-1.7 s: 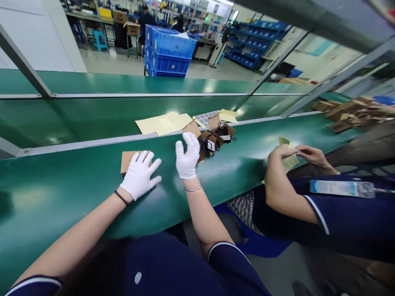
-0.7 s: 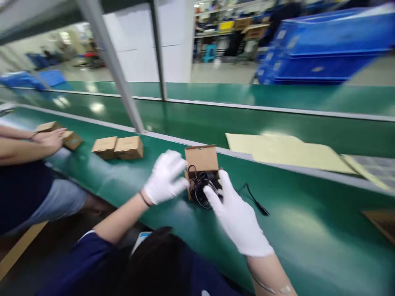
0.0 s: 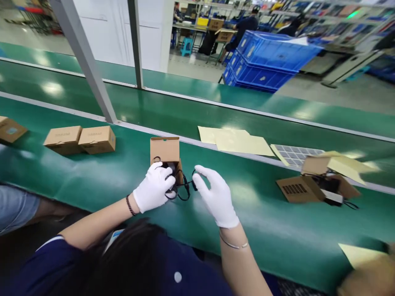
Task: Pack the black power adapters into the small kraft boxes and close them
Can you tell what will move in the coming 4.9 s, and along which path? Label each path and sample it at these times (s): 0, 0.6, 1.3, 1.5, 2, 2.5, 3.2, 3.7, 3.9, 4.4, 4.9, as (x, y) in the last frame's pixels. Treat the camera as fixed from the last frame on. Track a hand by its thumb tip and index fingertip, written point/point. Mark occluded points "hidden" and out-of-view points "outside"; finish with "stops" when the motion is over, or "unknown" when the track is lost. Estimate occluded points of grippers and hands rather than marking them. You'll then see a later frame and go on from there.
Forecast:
small kraft box: (166, 162) (181, 167) (180, 169) (182, 170) (180, 167) (177, 166) (179, 170) (179, 171) stops
black power adapter with cable: (174, 178) (178, 181) (178, 185) (179, 184) (229, 187) (196, 158) (172, 179) (174, 188) (176, 190) (179, 189) (181, 190)
left hand: (173, 187)/(173, 183) (171, 191)/(172, 186) (168, 185)/(168, 185) (165, 179)/(168, 173) (164, 176)/(172, 170) (173, 187)/(185, 188) (171, 194)/(179, 200) (163, 178)/(161, 183) (167, 180)/(164, 184) (169, 183)/(163, 186) (172, 185)/(176, 184)
right hand: (189, 177)/(188, 169) (181, 174)/(190, 175) (210, 184)/(215, 192) (200, 183)/(204, 183) (222, 185)/(224, 182) (193, 160)/(189, 153) (177, 177)/(178, 181) (185, 188)/(190, 182) (188, 187)/(193, 184) (185, 176)/(190, 179) (212, 185)/(206, 171)

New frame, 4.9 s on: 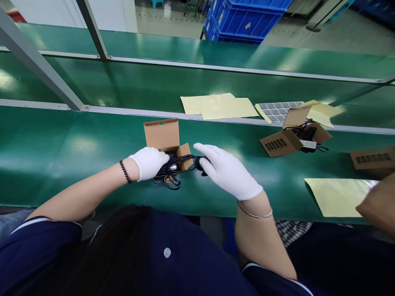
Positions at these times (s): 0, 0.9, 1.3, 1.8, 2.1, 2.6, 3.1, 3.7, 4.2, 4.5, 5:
black power adapter with cable: (169, 169) (167, 170) (169, 165) (172, 164) (156, 162) (164, 171) (167, 170) (169, 166) (165, 170) (164, 169) (170, 164)
black ring clip: (200, 164) (206, 164) (206, 164) (206, 164) (206, 164) (206, 164) (206, 164) (206, 164) (206, 164) (206, 164) (210, 159)
left hand: (160, 166)/(164, 164) (165, 169)/(174, 159) (169, 163)/(170, 160) (168, 178)/(167, 175) (165, 181)/(171, 177) (160, 174)/(156, 176) (164, 173)/(161, 165) (159, 168)/(153, 172) (157, 165)/(154, 169) (167, 185)/(160, 169) (161, 184)/(158, 169)
right hand: (199, 158)/(191, 145) (174, 175)/(154, 169) (165, 172)/(160, 155) (178, 154)/(173, 149) (166, 161)/(165, 164) (166, 167)/(161, 164) (166, 159)/(167, 163) (181, 161)/(179, 165) (169, 155)/(169, 162) (170, 157)/(168, 163) (204, 167)/(206, 149)

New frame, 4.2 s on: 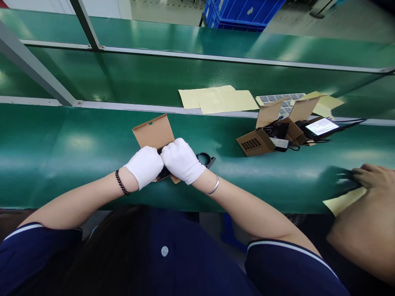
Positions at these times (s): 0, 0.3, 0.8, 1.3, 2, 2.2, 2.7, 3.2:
small kraft box: (158, 146) (157, 145) (163, 151) (161, 151) (168, 147) (170, 145) (167, 150) (169, 150)
black power adapter with cable: (163, 167) (162, 167) (168, 161) (160, 164) (172, 152) (172, 151) hidden hidden
black ring clip: (206, 160) (206, 160) (210, 156) (194, 153) (173, 150) hidden hidden hidden
left hand: (155, 162)/(152, 166) (165, 182)/(158, 166) (160, 182)/(156, 166) (156, 179)/(150, 160) (163, 165)/(172, 155) (166, 163)/(173, 155) (157, 159)/(160, 152) (167, 170)/(165, 156)
right hand: (167, 151)/(167, 159) (168, 154)/(166, 160) (203, 163)/(205, 144) (167, 159)/(158, 151) (184, 143)/(189, 118) (173, 146)/(177, 129) (178, 158)/(173, 150) (169, 170)/(169, 160)

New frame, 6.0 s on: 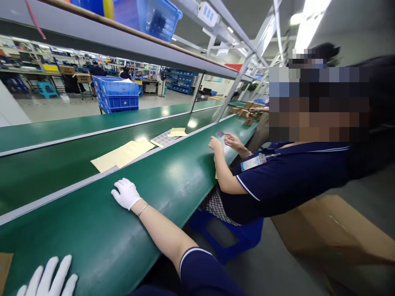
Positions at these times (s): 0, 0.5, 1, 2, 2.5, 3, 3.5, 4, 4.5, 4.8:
small kraft box: (5, 270) (5, 270) (5, 270) (5, 270) (14, 253) (75, 239) (76, 233) (75, 238) (75, 240) (80, 236)
black power adapter with cable: (164, 155) (164, 155) (164, 155) (164, 155) outside (81, 243) (78, 243) (103, 224) (90, 236) (89, 239)
black ring clip: hidden hidden hidden hidden hidden hidden hidden hidden (45, 251) (3, 289)
right hand: (110, 193)/(113, 188) (116, 198)/(117, 194) (117, 199)/(116, 195) (120, 199)/(118, 195) (117, 205)/(115, 200) (79, 248)/(87, 222) (84, 250)/(86, 226) (102, 223)/(106, 204) (99, 223)/(88, 210) (102, 222)/(85, 217)

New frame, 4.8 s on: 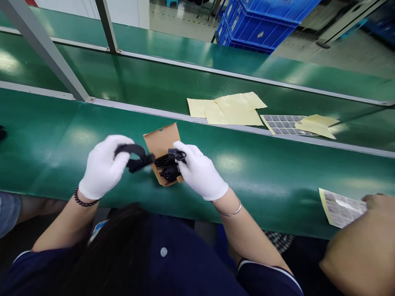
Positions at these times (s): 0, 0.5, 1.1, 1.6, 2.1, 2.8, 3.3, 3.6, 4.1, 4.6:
small kraft box: (165, 156) (167, 153) (164, 152) (167, 149) (162, 149) (171, 153) (165, 149) (164, 148) (164, 151) (174, 143)
black power adapter with cable: (171, 164) (173, 165) (168, 163) (175, 158) (171, 159) (171, 159) (172, 159) (171, 161) (169, 160) (177, 154)
black ring clip: (135, 157) (154, 199) (154, 199) (154, 199) (154, 199) (173, 139) (172, 155) (171, 157) (172, 155) (177, 150)
left hand: (131, 154)/(139, 153) (157, 188)/(162, 190) (152, 189)/(159, 191) (153, 179)/(155, 184) (156, 175)/(160, 181) (161, 138)/(166, 134) (175, 177)/(165, 174) (175, 183)/(166, 171) (172, 179)/(167, 157) (169, 165)/(173, 158)
right hand: (182, 159)/(172, 144) (180, 157)/(179, 163) (174, 157)/(172, 161) (187, 165)/(184, 162) (177, 153)/(175, 155) (181, 143)/(173, 136) (176, 149)/(181, 153) (178, 150)/(175, 147) (171, 161)/(174, 156) (176, 173)/(174, 172)

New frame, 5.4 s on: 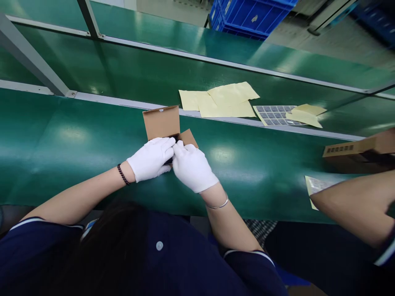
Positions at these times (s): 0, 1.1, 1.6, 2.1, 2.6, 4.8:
small kraft box: (360, 153) (360, 153) (360, 153) (360, 153) (360, 153) (199, 148)
black power adapter with cable: hidden hidden (275, 138) (275, 138) (275, 138) (173, 149)
left hand: (172, 164)/(177, 153) (155, 152)/(158, 135) (162, 158)/(152, 144) (155, 159)/(157, 150) (158, 156)/(160, 151) unknown
right hand: (178, 155)/(174, 146) (178, 156)/(176, 138) (178, 153)/(179, 138) (177, 155)/(175, 148) (163, 160)/(163, 152) (173, 157)/(178, 139)

